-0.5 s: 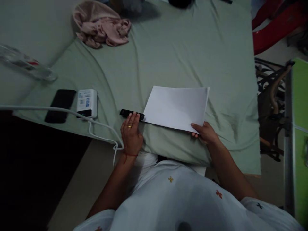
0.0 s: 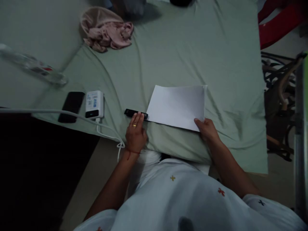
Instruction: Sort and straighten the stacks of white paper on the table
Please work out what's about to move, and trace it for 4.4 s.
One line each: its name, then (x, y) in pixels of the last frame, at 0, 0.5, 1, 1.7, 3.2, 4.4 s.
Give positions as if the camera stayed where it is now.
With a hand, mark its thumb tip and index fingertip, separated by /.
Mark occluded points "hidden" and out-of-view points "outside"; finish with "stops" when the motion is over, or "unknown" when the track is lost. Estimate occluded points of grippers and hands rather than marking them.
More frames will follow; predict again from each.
stack of white paper sheets: (177, 107) (198, 123) (191, 119) (193, 116) (202, 107) (203, 107)
left hand: (142, 128)/(144, 113) (152, 129)/(153, 124) (171, 120)/(167, 127) (169, 120)/(168, 119) (170, 120)/(164, 127) (168, 123)/(161, 115)
right hand: (194, 119)/(194, 123) (217, 135)/(216, 138) (217, 121)/(215, 122) (219, 118)/(218, 118) (227, 115)/(225, 118) (227, 115)/(226, 120)

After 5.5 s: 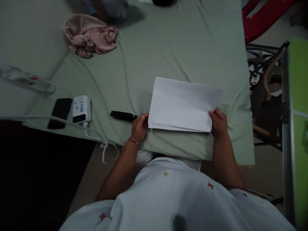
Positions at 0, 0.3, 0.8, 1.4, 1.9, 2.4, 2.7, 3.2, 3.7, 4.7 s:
stack of white paper sheets: (184, 106) (182, 111) (182, 114) (183, 111) (183, 111) (183, 111) (185, 110) (187, 107) (185, 109) (184, 112)
left hand: (146, 116)/(149, 117) (152, 117)/(150, 120) (156, 121)/(153, 123) (152, 116)/(153, 113) (153, 117)/(154, 115) (153, 118)/(154, 117) (151, 119)/(152, 117) (153, 127)/(155, 128) (155, 121)/(153, 125) (154, 121)/(151, 120)

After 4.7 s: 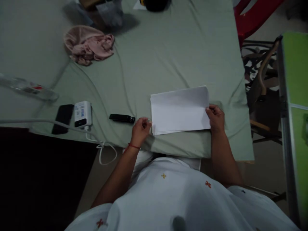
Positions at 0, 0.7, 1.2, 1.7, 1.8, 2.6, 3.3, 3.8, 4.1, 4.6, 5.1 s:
stack of white paper sheets: (180, 112) (181, 104) (178, 110) (179, 109) (181, 110) (180, 109) (181, 115) (179, 111) (179, 106) (174, 117) (170, 121)
left hand: (151, 122)/(149, 121) (158, 110)/(156, 111) (158, 120)/(156, 116) (161, 122)/(159, 118) (160, 122)/(160, 119) (159, 123)/(159, 126) (155, 120)/(153, 115) (154, 119)/(157, 115) (156, 123)/(156, 128) (153, 126)/(153, 134) (145, 127)/(146, 138)
right hand: (205, 108)/(207, 108) (208, 112)/(209, 107) (200, 115)/(200, 113) (201, 113)/(201, 112) (203, 112)/(202, 111) (203, 111)/(203, 112) (200, 117)/(201, 114) (201, 108)/(202, 107) (200, 105)/(200, 106) (192, 126)/(196, 129) (187, 136)/(192, 141)

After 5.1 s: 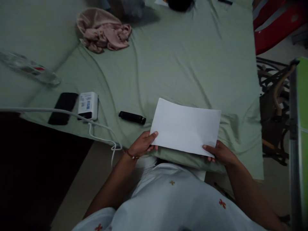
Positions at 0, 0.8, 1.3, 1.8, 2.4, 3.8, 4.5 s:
stack of white paper sheets: (185, 128) (177, 120) (176, 116) (176, 112) (187, 122) (183, 121) (190, 114)
left hand: (160, 132)/(157, 143) (141, 131)/(140, 131) (130, 131)/(131, 121) (136, 135)/(141, 118) (140, 133)/(138, 125) (159, 127)/(156, 123) (163, 131)/(160, 130)
right hand: (202, 147)/(203, 152) (192, 138)/(195, 144) (190, 134)/(193, 138) (188, 131)/(190, 135) (207, 134)/(207, 136) (210, 120)/(208, 123) (216, 117)/(215, 121)

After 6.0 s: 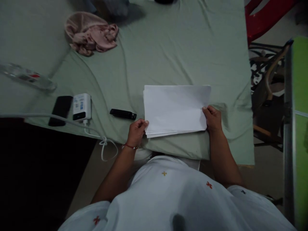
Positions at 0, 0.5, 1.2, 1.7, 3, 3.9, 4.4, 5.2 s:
stack of white paper sheets: (176, 110) (177, 108) (178, 106) (178, 105) (179, 98) (185, 108) (184, 125) (187, 105)
left hand: (150, 122)/(147, 125) (153, 124)/(149, 127) (149, 121)/(146, 131) (153, 126)/(149, 127) (154, 110)/(151, 109) (155, 118)/(153, 110) (160, 121)/(160, 117) (160, 114)/(160, 125)
right hand: (202, 108)/(203, 111) (203, 107)/(204, 111) (203, 107)/(204, 111) (204, 107)/(204, 110) (213, 107)/(210, 110) (200, 121)/(204, 117) (206, 120)/(201, 118) (206, 112)/(207, 108)

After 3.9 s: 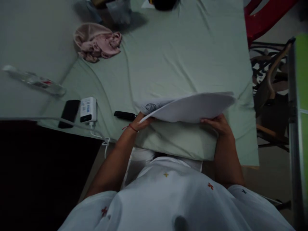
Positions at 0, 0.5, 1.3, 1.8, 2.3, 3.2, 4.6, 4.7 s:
stack of white paper sheets: (185, 108) (184, 125) (188, 105) (188, 119) (186, 104) (171, 103) (169, 108) (168, 108)
left hand: (157, 119)/(154, 111) (161, 122)/(161, 118) (161, 115)/(161, 126) (163, 121)/(163, 116) (164, 114)/(163, 113) (159, 123)/(156, 123) (140, 125)/(138, 123) (136, 125)/(134, 124)
right hand: (201, 121)/(204, 117) (206, 120)/(202, 118) (207, 112)/(207, 108) (204, 116)/(208, 114) (204, 114)/(207, 109) (198, 115)/(201, 119) (186, 123)/(192, 125) (185, 122)/(192, 125)

